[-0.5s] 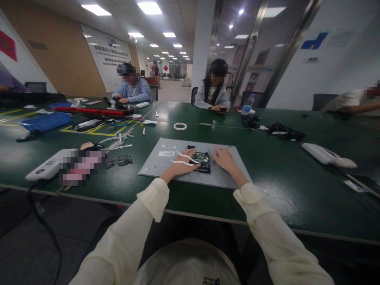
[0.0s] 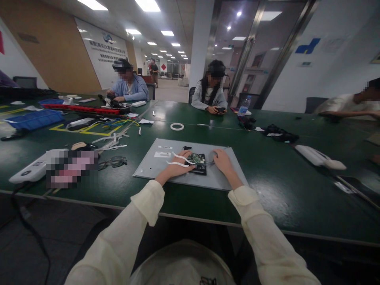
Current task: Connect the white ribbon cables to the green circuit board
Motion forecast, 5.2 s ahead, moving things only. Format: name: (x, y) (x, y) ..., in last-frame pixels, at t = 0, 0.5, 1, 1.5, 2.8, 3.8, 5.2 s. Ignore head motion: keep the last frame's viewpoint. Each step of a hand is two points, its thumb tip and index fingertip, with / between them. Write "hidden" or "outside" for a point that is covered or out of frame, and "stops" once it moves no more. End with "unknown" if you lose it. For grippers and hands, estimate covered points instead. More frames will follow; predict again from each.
white ribbon cable: (183, 158) (183, 160) (173, 152) (173, 152) (188, 153) stops
white ribbon cable: (178, 164) (178, 164) (171, 160) (171, 158) (167, 155) (171, 150) (172, 150)
left hand: (194, 167)/(193, 153) (194, 167)/(193, 154) (186, 155)/(186, 145) (181, 155)/(183, 147) (175, 142)/(177, 138) (182, 148)/(179, 153) (181, 149)/(180, 152)
right hand: (216, 156)/(213, 151) (219, 157)/(215, 151) (220, 154)/(222, 151) (219, 154)/(222, 151) (203, 152)/(202, 158) (195, 149)/(195, 152) (194, 150)/(195, 152)

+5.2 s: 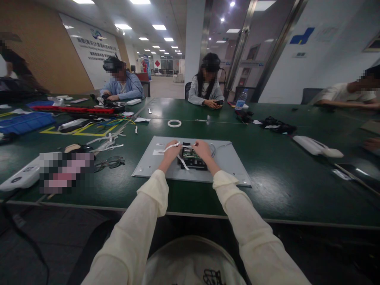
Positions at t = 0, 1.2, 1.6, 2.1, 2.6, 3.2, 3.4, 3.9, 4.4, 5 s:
white ribbon cable: (183, 162) (183, 162) (183, 162) (183, 162) (183, 162) (183, 160) (185, 158) (189, 152) stops
left hand: (179, 145)/(179, 149) (181, 145)/(179, 147) (181, 145)/(177, 145) (173, 145)/(173, 142) (172, 145)/(173, 144) (176, 146)/(176, 150) (176, 145)/(176, 149) (180, 144)/(178, 151) (182, 144)/(181, 149) (185, 142)/(184, 147)
right hand: (193, 145)/(194, 148) (190, 147)/(194, 149) (192, 148)/(196, 147) (196, 147)/(197, 144) (197, 149)/(195, 144) (189, 167)/(184, 167) (191, 162)/(185, 162) (193, 158)/(188, 158) (194, 157)/(190, 157) (193, 149)/(190, 155)

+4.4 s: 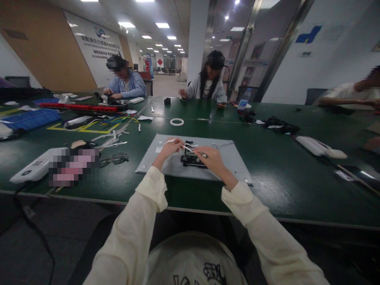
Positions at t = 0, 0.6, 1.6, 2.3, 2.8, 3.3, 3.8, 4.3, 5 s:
white ribbon cable: (190, 150) (191, 152) (189, 151) (190, 159) (190, 157) (189, 150) (189, 151) (189, 157) (188, 154)
left hand: (184, 142)/(184, 147) (187, 140)/(187, 145) (184, 140)/(183, 143) (188, 149)/(187, 150) (189, 148)/(189, 149) (187, 143)/(186, 144) (187, 146)/(185, 147) (186, 152)/(186, 151) (186, 150)/(185, 151)
right hand: (196, 154)/(193, 154) (196, 147)/(192, 153) (200, 168)/(196, 152) (198, 165)/(191, 156) (192, 162)/(188, 152) (193, 156)/(191, 153) (193, 158)/(191, 157) (192, 161)/(191, 161) (194, 156)/(193, 158)

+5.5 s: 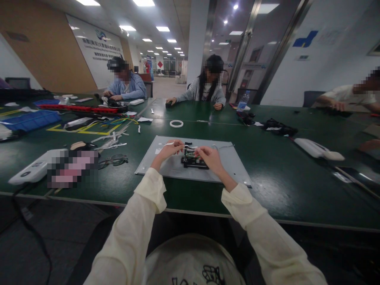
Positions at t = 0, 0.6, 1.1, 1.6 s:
white ribbon cable: (167, 144) (176, 149) (174, 149) (170, 147)
left hand: (185, 146)/(184, 149) (193, 149)/(194, 149) (186, 150)/(189, 149) (185, 151)/(187, 151)
right hand: (197, 150)/(195, 152) (201, 148)/(198, 147) (195, 159)/(191, 159) (192, 164)/(190, 166)

